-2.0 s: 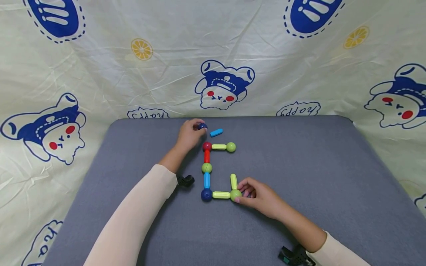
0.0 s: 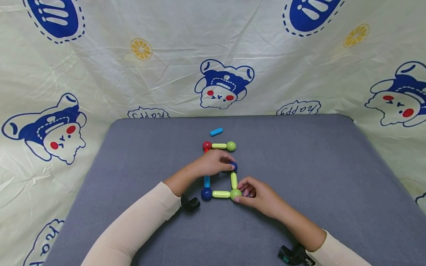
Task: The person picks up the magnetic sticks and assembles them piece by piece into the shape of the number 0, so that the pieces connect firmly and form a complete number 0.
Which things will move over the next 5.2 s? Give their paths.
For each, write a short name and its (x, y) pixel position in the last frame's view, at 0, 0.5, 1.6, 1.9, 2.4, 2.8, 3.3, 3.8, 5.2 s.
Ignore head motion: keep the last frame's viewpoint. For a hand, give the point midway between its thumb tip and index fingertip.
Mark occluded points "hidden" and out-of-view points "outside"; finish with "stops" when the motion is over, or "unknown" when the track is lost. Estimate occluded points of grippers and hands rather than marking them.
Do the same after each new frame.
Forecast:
left hand: (242, 165) (242, 165) (232, 138) (229, 132) (228, 129) (227, 132) (225, 128) (230, 131) unknown

